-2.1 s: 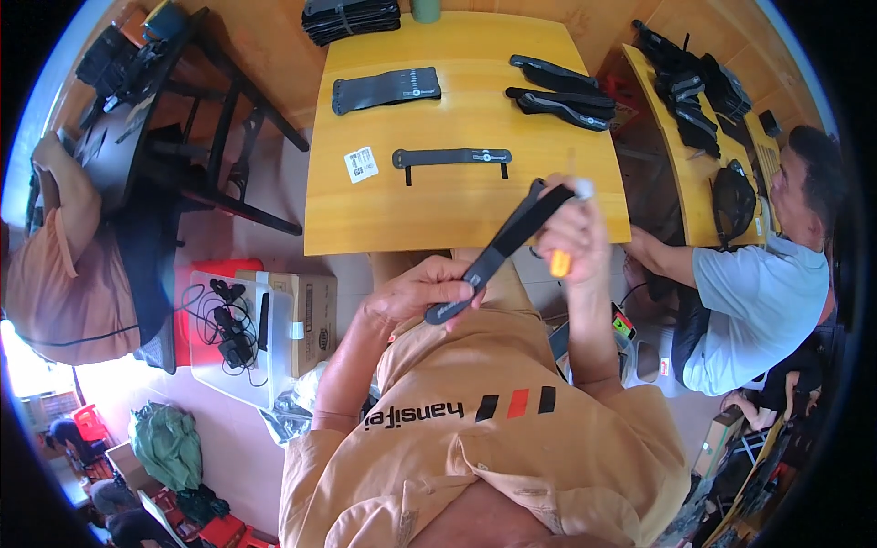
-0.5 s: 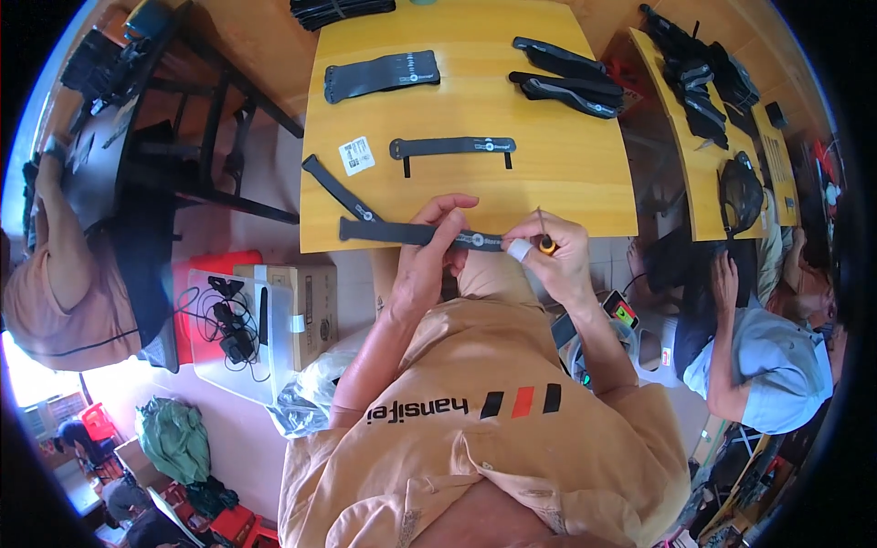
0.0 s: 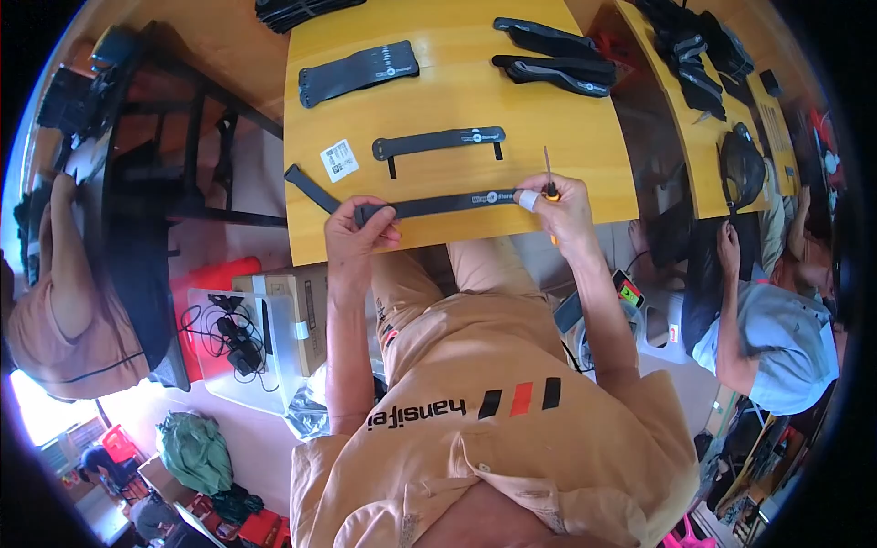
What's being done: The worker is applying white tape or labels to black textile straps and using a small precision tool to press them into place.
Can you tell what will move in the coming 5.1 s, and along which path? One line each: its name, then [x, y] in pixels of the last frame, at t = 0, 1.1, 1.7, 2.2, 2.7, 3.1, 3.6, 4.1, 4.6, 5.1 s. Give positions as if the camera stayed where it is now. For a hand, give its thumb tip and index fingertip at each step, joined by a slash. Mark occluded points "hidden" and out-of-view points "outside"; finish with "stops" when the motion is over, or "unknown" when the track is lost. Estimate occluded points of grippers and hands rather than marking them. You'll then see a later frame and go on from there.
small orange-handled screwdriver: [551, 193] [532, 143] [532, 143] [532, 142] [530, 143] [529, 142] [527, 142] [521, 138] [514, 133] [535, 138]
black strap with white logo: [441, 204] [440, 150] stops
left hand: [387, 208]/[387, 203] [378, 160]/[376, 159] [378, 157]/[375, 157] unknown
right hand: [521, 195]/[520, 189] [510, 147]/[506, 140] [508, 145]/[507, 140] [507, 145]/[508, 140] [508, 145]/[509, 142] [510, 144]/[509, 140] [508, 145]/[508, 141] [510, 141]/[508, 140] [506, 139]/[506, 137] [527, 144]/[526, 142]

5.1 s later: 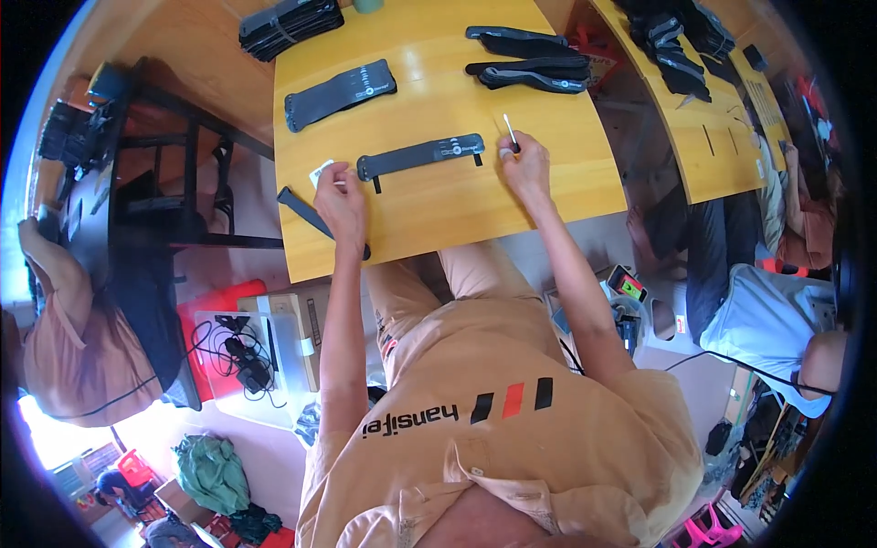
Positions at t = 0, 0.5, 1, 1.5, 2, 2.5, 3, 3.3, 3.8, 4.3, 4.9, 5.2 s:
small orange-handled screwdriver: [514, 141] [509, 140] [509, 141] [516, 138] [444, 223] [454, 234] [457, 265] [468, 272] [477, 270] [478, 273] [474, 270] [454, 258]
bundle of black straps: [318, 221] [318, 221] [318, 221] [322, 222] [340, 205] [337, 205] [315, 217] [311, 215] [311, 218] [310, 223] [326, 201] [328, 203]
left hand: [358, 170]/[348, 167] [477, 190]/[442, 145] [491, 193]/[459, 142] [340, 227]/[314, 237] [359, 204]/[361, 209] [367, 211]/[377, 197] [365, 226]/[364, 206] [375, 229]/[368, 205] [393, 234]/[379, 207] [388, 234]/[377, 209] [389, 223]/[386, 203] [405, 232]/[407, 220]
right hand: [506, 148]/[505, 146] [515, 156]/[517, 150] [513, 154]/[515, 150] [521, 155]/[519, 146] [418, 234]/[406, 210] [432, 226]/[410, 217] [463, 268]/[426, 227] [462, 268]/[425, 223] [461, 261]/[430, 213] [456, 261]/[429, 214] [453, 252]/[423, 225] [456, 251]/[422, 220]

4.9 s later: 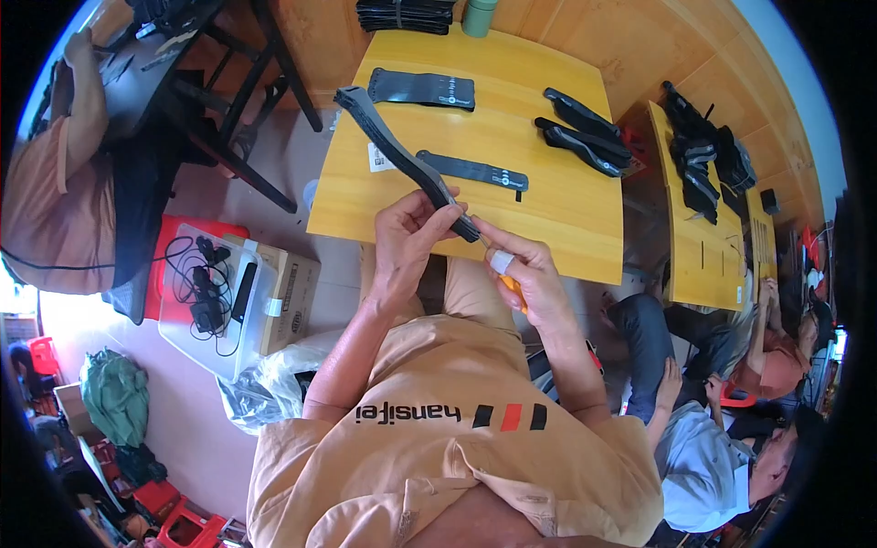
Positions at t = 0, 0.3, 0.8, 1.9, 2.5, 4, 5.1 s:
small orange-handled screwdriver: [506, 277] [494, 260] [519, 287] [525, 285] [505, 271] [519, 268] [618, 244]
bundle of black straps: [408, 164] [408, 167] [417, 171] [423, 175] [454, 191] [486, 239] [372, 170]
black strap with white logo: hidden hidden hidden hidden hidden [501, 255] [576, 192]
left hand: [456, 207]/[453, 192] [464, 220]/[465, 213] [463, 238]/[468, 224] [462, 252]/[472, 235] [469, 255]/[472, 255] [475, 259]/[483, 278] [382, 207]/[367, 195]
right hand: [495, 255]/[476, 224] [496, 255]/[483, 217] [503, 263]/[479, 230] [503, 272]/[475, 248] [479, 279]/[484, 270] [541, 235]/[526, 253] [603, 226]/[607, 218]

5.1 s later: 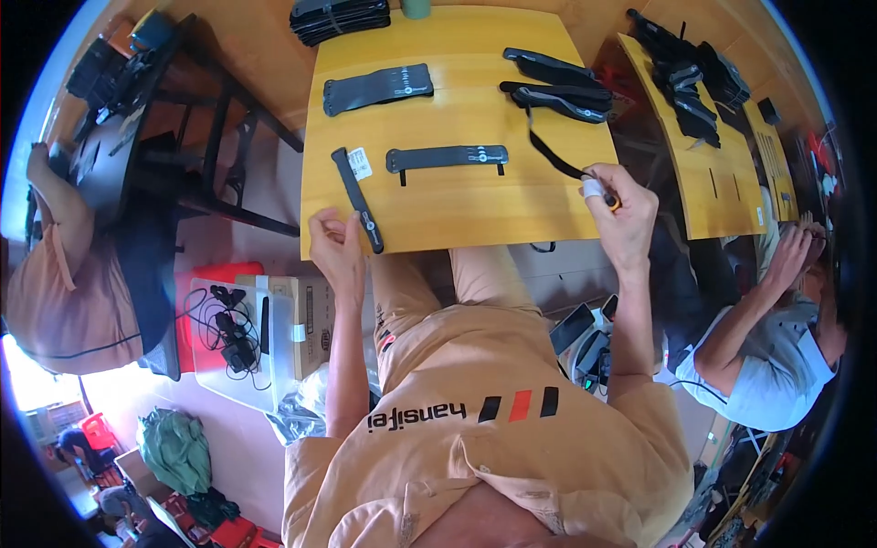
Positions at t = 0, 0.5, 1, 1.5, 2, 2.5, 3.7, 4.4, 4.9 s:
small orange-handled screwdriver: [610, 200] [536, 230] [542, 222] [535, 179] [530, 167] stops
black strap with white logo: [551, 155] [435, 207] [447, 211] [449, 173] [447, 164] stops
left hand: [363, 219]/[346, 211] [454, 199]/[466, 202] [400, 204]/[410, 203] [388, 178]/[386, 181] stops
right hand: [590, 185]/[591, 175] [504, 236]/[503, 211] [519, 215]/[517, 215] [511, 175]/[511, 172] stops

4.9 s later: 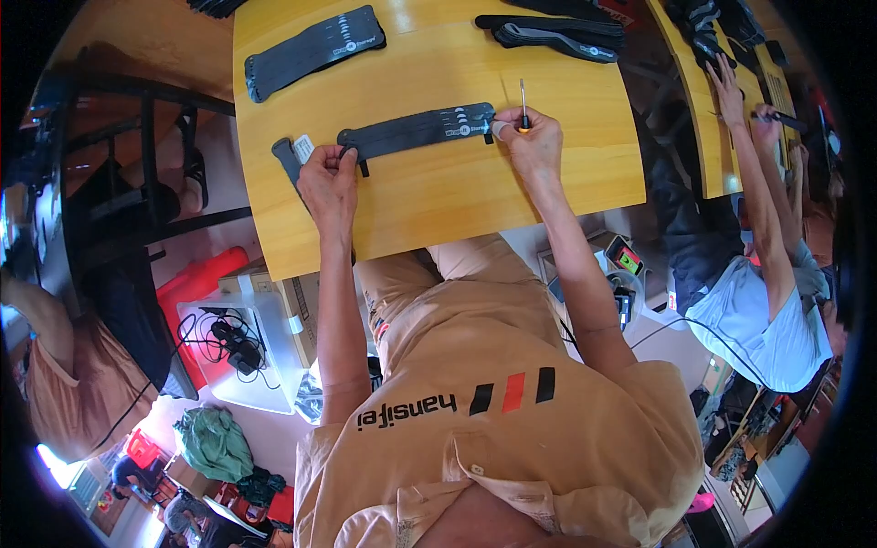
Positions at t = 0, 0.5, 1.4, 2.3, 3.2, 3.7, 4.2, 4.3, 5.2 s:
small orange-handled screwdriver: [523, 119] [521, 116] [509, 110] [540, 111] [546, 111] [443, 256] [489, 278] [492, 291] [491, 318]
bundle of black straps: [289, 164] [289, 164] [289, 164] [289, 164] [306, 175] [339, 204] [327, 213] [315, 215] [290, 240]
left hand: [350, 151]/[345, 155] [350, 149]/[343, 152] [349, 145]/[336, 148] [478, 153]/[439, 104] [326, 206]/[302, 211] [362, 222]/[361, 221] [355, 247]/[373, 227] [344, 252]/[363, 230] [393, 282]/[373, 251]
right hand: [499, 125]/[498, 121] [499, 122]/[498, 120] [498, 118]/[498, 119] [547, 127]/[552, 125] [550, 127]/[553, 123] [424, 263]/[398, 232] [471, 252]/[429, 236] [477, 274]/[431, 245] [475, 310]/[432, 245]

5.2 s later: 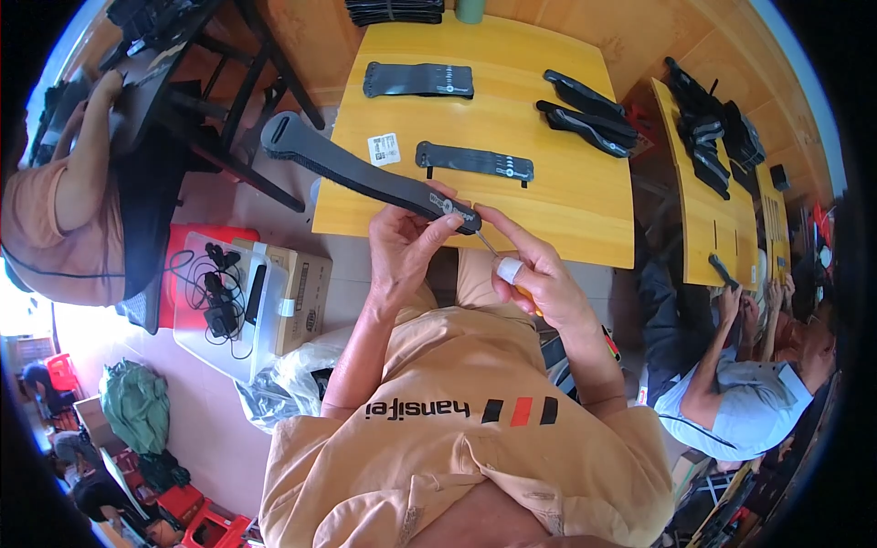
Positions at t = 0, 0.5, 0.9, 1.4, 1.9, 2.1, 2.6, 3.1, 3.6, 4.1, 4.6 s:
small orange-handled screwdriver: [513, 278] [514, 285] [512, 281] [500, 265] [509, 270] [506, 271] [498, 261] [507, 269] [498, 260] [494, 257] [492, 257]
bundle of black straps: [373, 179] [379, 173] [379, 175] [385, 175] [389, 170] [388, 172] [395, 168] [386, 171] [395, 163] [388, 174] [365, 192]
left hand: [455, 216]/[447, 193] [459, 218]/[449, 194] [457, 216]/[447, 193] [456, 216]/[447, 197] [461, 216]/[456, 194] [462, 221]/[455, 198] [468, 224]/[460, 202] [467, 228]/[460, 198] stops

